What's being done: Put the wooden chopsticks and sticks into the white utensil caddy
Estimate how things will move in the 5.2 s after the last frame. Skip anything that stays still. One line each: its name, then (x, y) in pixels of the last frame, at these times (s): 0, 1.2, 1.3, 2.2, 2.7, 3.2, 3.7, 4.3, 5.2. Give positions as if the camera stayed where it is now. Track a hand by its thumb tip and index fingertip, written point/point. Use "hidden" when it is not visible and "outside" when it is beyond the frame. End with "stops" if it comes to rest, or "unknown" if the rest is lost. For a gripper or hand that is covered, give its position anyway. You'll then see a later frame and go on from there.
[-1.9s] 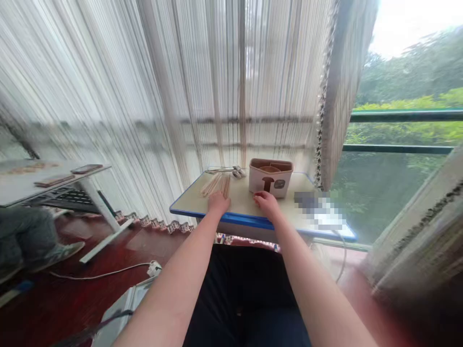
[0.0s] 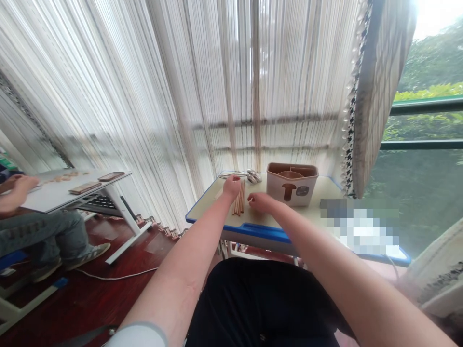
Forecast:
brown wooden chopstick: hidden (249, 205) (249, 205) (258, 174) (257, 167) (272, 136) (315, 125) (317, 139) (320, 155)
left hand: (239, 183)/(241, 180) (243, 181)/(243, 180) (243, 181)/(243, 178) (252, 185)/(251, 178) (256, 185)/(258, 181) (268, 161)/(269, 160) (308, 149)/(308, 150) (313, 163)/(314, 164) (316, 166)/(317, 166)
right hand: (252, 204)/(249, 202) (252, 197)/(247, 199) (252, 198)/(247, 200) (258, 175)/(253, 175) (256, 175)/(254, 174) (272, 147)/(269, 149) (313, 128)/(311, 133) (315, 142)/(317, 144) (324, 147)/(324, 149)

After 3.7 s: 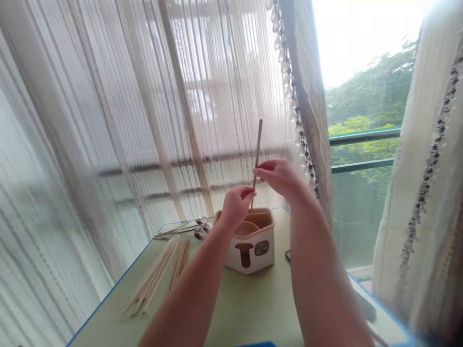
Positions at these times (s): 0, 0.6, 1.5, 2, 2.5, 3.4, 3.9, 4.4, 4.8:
brown wooden chopstick: (256, 165) (263, 178) (270, 196) (271, 203) (269, 203) (267, 201) (263, 201) stops
left hand: (255, 193)/(256, 192) (266, 207)/(267, 207) (269, 209)/(271, 208) (269, 209)/(272, 209) (268, 208)/(269, 208) (267, 207)/(265, 207) (265, 203)/(260, 205) (200, 202)/(195, 199) (162, 238)/(164, 236)
right hand: (254, 169)/(253, 174) (261, 183)/(264, 185) (271, 187)/(272, 190) (272, 184)/(274, 187) (272, 183)/(271, 184) (270, 182)/(272, 181) (269, 176)/(271, 170) (231, 180)/(229, 174) (170, 251)/(166, 251)

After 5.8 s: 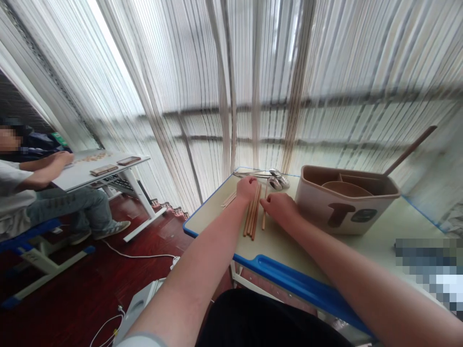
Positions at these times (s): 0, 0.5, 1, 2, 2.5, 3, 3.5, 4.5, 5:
light brown wooden chopstick: (265, 208) (270, 195) (271, 183) (275, 150) (301, 136) outside outside (437, 123) (405, 154)
left hand: (255, 181)/(258, 181) (260, 183)/(266, 177) (262, 183)/(263, 182) (268, 181)/(269, 179) (286, 182)/(289, 178) (378, 151)/(377, 146) (407, 145)/(406, 147) (393, 164)/(394, 165) (391, 167)/(392, 168)
right hand: (264, 199)/(268, 206) (268, 187)/(272, 194) (279, 181)/(275, 176) (272, 144)/(267, 154) (302, 118)/(301, 122) outside outside (448, 110)/(440, 116) (413, 153)/(415, 152)

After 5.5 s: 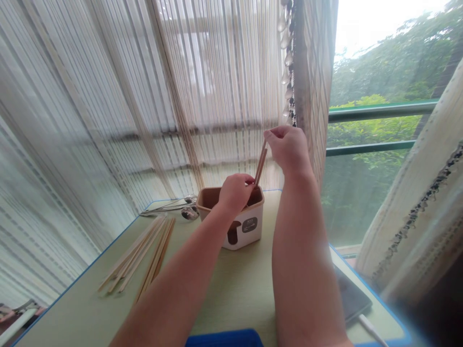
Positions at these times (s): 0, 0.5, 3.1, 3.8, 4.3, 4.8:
reddish-brown wooden chopstick: hidden hidden (166, 268) (142, 246) (123, 227) (204, 319)
left hand: (254, 185)/(256, 184) (255, 183)/(255, 179) (144, 236)/(150, 224) (136, 236)/(143, 227) (154, 235)/(156, 219) (159, 237)/(166, 230)
right hand: (267, 132)/(266, 136) (269, 134)/(268, 141) (175, 251)/(165, 250) unknown

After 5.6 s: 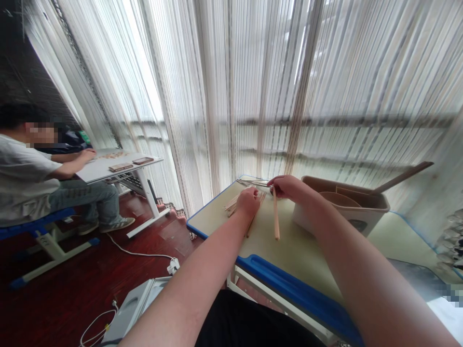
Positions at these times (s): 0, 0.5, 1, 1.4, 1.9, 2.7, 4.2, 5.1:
reddish-brown wooden chopstick: (276, 210) (250, 160) (278, 156) (281, 156) (277, 165) (319, 141) (423, 155) (400, 177)
left hand: (254, 197)/(258, 194) (254, 194)/(256, 192) (256, 190)/(259, 190) (263, 192)/(264, 194) (268, 196)/(269, 194) (305, 178)/(302, 171) (380, 185)/(377, 186) (382, 190)/(385, 191)
right hand: (271, 184)/(265, 183) (261, 183)/(262, 186) (263, 179)/(261, 184) (267, 172)/(265, 173) (272, 165)/(271, 165) (313, 147)/(309, 145) (425, 148)/(418, 154) (424, 153)/(419, 160)

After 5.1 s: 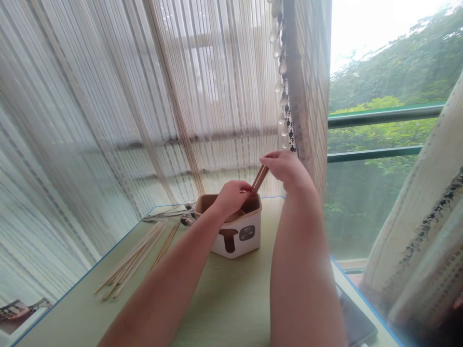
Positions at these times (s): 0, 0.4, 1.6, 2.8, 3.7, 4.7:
reddish-brown wooden chopstick: (255, 181) (255, 183) (254, 183) (255, 186) (255, 188) (240, 184)
left hand: (252, 193)/(255, 193) (252, 194)/(254, 194) (251, 193)/(254, 194) (254, 194)/(254, 194) (254, 194)/(258, 194) (163, 201)/(163, 201)
right hand: (260, 159)/(262, 164) (262, 158)/(263, 164) (264, 159)/(264, 161) (263, 165)/(261, 163) (265, 163)/(263, 160) (173, 209)/(171, 204)

